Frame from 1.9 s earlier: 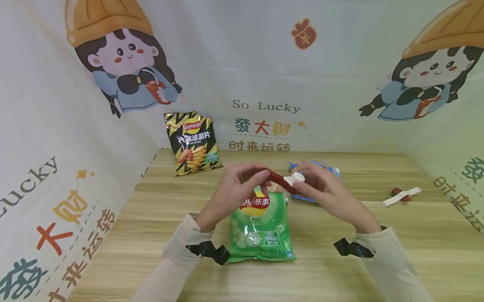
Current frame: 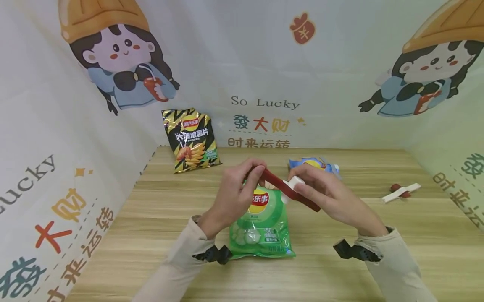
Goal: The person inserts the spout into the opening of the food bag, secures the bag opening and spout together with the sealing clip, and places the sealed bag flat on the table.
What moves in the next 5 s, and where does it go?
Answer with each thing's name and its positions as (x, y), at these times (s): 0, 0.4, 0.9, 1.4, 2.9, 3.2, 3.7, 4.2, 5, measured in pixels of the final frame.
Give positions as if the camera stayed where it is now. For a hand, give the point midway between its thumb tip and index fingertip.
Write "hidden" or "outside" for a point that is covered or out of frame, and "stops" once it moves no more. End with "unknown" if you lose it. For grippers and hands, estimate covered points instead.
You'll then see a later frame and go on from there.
green Lay's chip bag: (260, 221) (260, 221) (260, 221) (260, 221) (260, 221) (260, 221) (260, 221) (258, 217) (255, 199)
dark red sealing clip: (287, 190) (275, 182) (268, 179) (281, 188) (313, 223) (315, 225) (307, 225) stops
white plastic spout with cap: (295, 183) (287, 185) (285, 183) (294, 182) (327, 183) (327, 185) (325, 186) (299, 173) (290, 168)
left hand: (259, 169) (258, 164) (256, 167) (258, 171) (284, 215) (286, 227) (275, 200) (242, 170) (237, 160)
right hand: (283, 182) (273, 186) (268, 183) (282, 182) (315, 182) (315, 183) (313, 183) (292, 170) (285, 164)

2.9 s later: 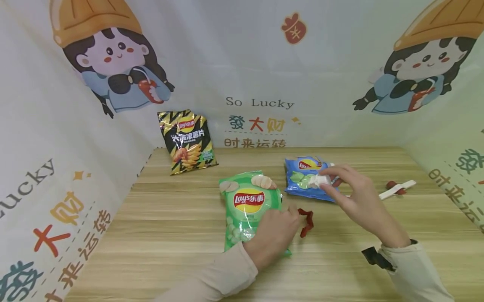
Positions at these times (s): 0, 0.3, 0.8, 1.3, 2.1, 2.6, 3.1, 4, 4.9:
green Lay's chip bag: (252, 211) (252, 211) (252, 211) (250, 217) (245, 199) (246, 200) (242, 199) (230, 203) (226, 205)
dark red sealing clip: (308, 221) (310, 224) (298, 226) stops
white plastic spout with cap: (321, 181) (322, 184) (319, 184) (294, 172) (285, 168) (288, 165) (281, 170) (285, 183) (272, 180)
left hand: (280, 214) (282, 226) (271, 199) (238, 170) (233, 160) (235, 159) (233, 162) (240, 169) (242, 170)
right hand: (309, 180) (309, 182) (308, 182) (286, 169) (280, 164) (284, 162) (275, 167) (277, 177) (266, 175)

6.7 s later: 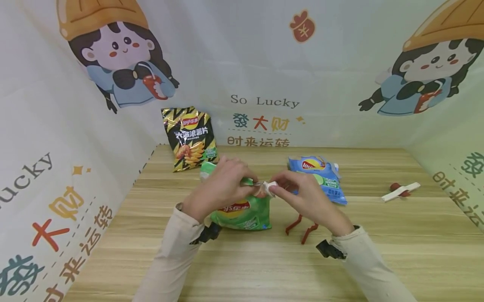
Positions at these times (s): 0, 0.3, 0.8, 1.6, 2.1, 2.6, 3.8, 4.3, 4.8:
right hand: (262, 185) (260, 180) (259, 180) (257, 181) (256, 182) (260, 180) (281, 180) (309, 221) (302, 227)

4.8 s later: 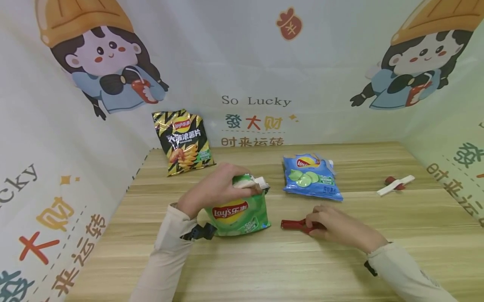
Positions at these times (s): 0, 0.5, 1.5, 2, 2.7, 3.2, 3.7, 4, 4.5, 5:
green Lay's chip bag: (237, 208) (237, 209) (239, 209) (241, 211) (243, 210) (247, 211) (243, 211) (245, 210) (249, 209) (246, 212)
dark red sealing clip: (301, 226) (304, 217) (264, 196) (253, 186) (253, 179) (254, 177) (253, 179) (254, 178) (257, 172) (254, 177)
white plastic spout with cap: (259, 183) (259, 183) (258, 180) (260, 181) (262, 177) (263, 175) (260, 175) (261, 174) (265, 172) (263, 175)
left hand: (249, 187) (248, 187) (245, 185) (250, 187) (249, 181) (251, 179) (247, 179) (247, 176) (251, 169) (242, 154)
right hand: (299, 226) (299, 220) (261, 202) (255, 192) (253, 177) (253, 178) (254, 178) (253, 177) (256, 176) (253, 179)

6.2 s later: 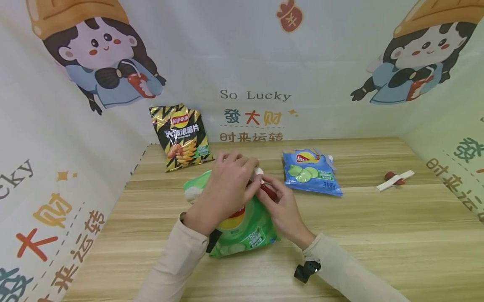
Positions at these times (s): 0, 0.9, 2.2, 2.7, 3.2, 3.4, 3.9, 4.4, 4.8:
green Lay's chip bag: (240, 218) (229, 216) (234, 198) (234, 204) (234, 204) (234, 205) (234, 206) (234, 208) (234, 210)
dark red sealing clip: (267, 190) (247, 184) (262, 169) (261, 177) (259, 179) (259, 179) (256, 180) (257, 181) (258, 184)
white plastic spout with cap: (258, 174) (253, 178) (270, 170) (268, 174) (267, 175) stops
left hand: (253, 171) (225, 172) (241, 157) (251, 164) (247, 165) (247, 170) (248, 161) (253, 168) (259, 177)
right hand: (249, 180) (248, 182) (254, 177) (255, 173) (257, 171) (257, 172) (255, 172) (259, 167) (258, 174)

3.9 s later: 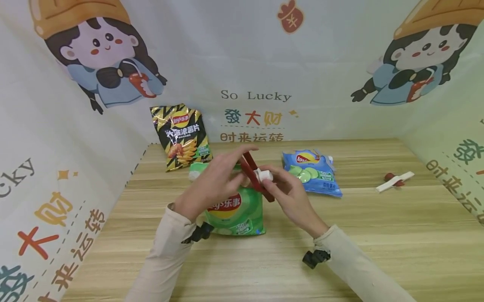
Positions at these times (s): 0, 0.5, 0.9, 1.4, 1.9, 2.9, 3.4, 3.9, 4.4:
green Lay's chip bag: (234, 206) (234, 208) (234, 210) (232, 208) (236, 214) (233, 213) (232, 213) (234, 214) (239, 216)
dark red sealing clip: (256, 180) (256, 181) (257, 184) (255, 178) (269, 186) (281, 177) (312, 209) (310, 223) (310, 223)
white plastic spout with cap: (264, 176) (266, 175) (264, 176) (259, 170) (271, 178) (264, 166) (263, 168) (267, 171) (269, 172)
left hand: (248, 161) (253, 168) (259, 177) (254, 172) (264, 178) (259, 167) (256, 167) (261, 170) (264, 172)
right hand: (255, 173) (259, 167) (258, 174) (259, 179) (265, 187) (279, 180) (309, 212) (291, 192) (261, 168)

